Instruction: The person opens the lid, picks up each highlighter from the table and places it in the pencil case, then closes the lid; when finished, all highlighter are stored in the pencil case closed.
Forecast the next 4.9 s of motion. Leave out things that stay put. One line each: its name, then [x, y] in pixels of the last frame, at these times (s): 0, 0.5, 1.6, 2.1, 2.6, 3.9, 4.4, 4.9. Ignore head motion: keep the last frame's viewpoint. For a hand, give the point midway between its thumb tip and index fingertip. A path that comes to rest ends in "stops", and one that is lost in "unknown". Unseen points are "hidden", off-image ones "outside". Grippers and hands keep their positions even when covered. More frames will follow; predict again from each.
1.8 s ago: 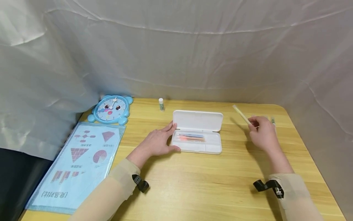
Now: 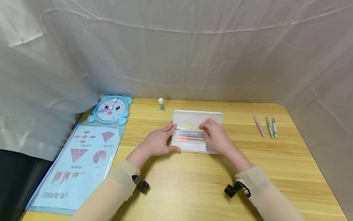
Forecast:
pink highlighter: [259, 126] [259, 126] [259, 126] [259, 126] hidden [259, 127] [252, 128] [252, 123]
right hand: [202, 131] [200, 133] [201, 135] [219, 128] [242, 123] [260, 132] [258, 133] [259, 126]

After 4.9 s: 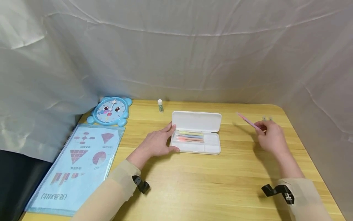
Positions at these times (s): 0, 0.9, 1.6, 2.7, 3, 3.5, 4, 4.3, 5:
pink highlighter: [250, 123] [216, 127] [194, 141] [192, 149] stops
gray-green highlighter: [264, 120] [264, 120] [264, 120] [264, 120] [264, 120] [264, 120] [264, 120] [264, 120] [265, 127]
right hand: [257, 126] [225, 130] [200, 143] [204, 143] [216, 137] [242, 130] [268, 125] [272, 129] [267, 133]

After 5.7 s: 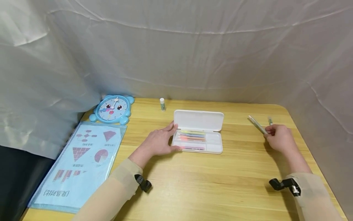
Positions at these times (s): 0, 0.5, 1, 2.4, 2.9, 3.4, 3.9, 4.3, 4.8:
gray-green highlighter: [258, 126] [253, 118] [239, 114] [194, 140] [192, 145] stops
right hand: [266, 132] [260, 125] [248, 121] [202, 142] [200, 144] [199, 147] [208, 140] [226, 133] [254, 126]

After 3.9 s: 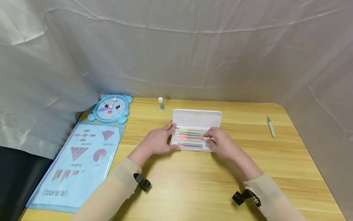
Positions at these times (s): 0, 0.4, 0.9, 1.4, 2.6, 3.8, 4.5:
white and green highlighter: [271, 126] [271, 126] [271, 126] [272, 126] [253, 114] [207, 125] [192, 136]
right hand: [206, 139] [224, 131] [252, 125] [272, 127] [260, 120] [217, 128] [199, 139]

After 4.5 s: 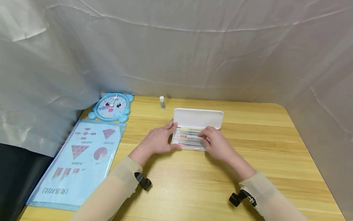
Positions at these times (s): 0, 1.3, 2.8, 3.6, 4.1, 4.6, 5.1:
right hand: [200, 138] [200, 142] [225, 110] [221, 118] [221, 119] [221, 121] [222, 123]

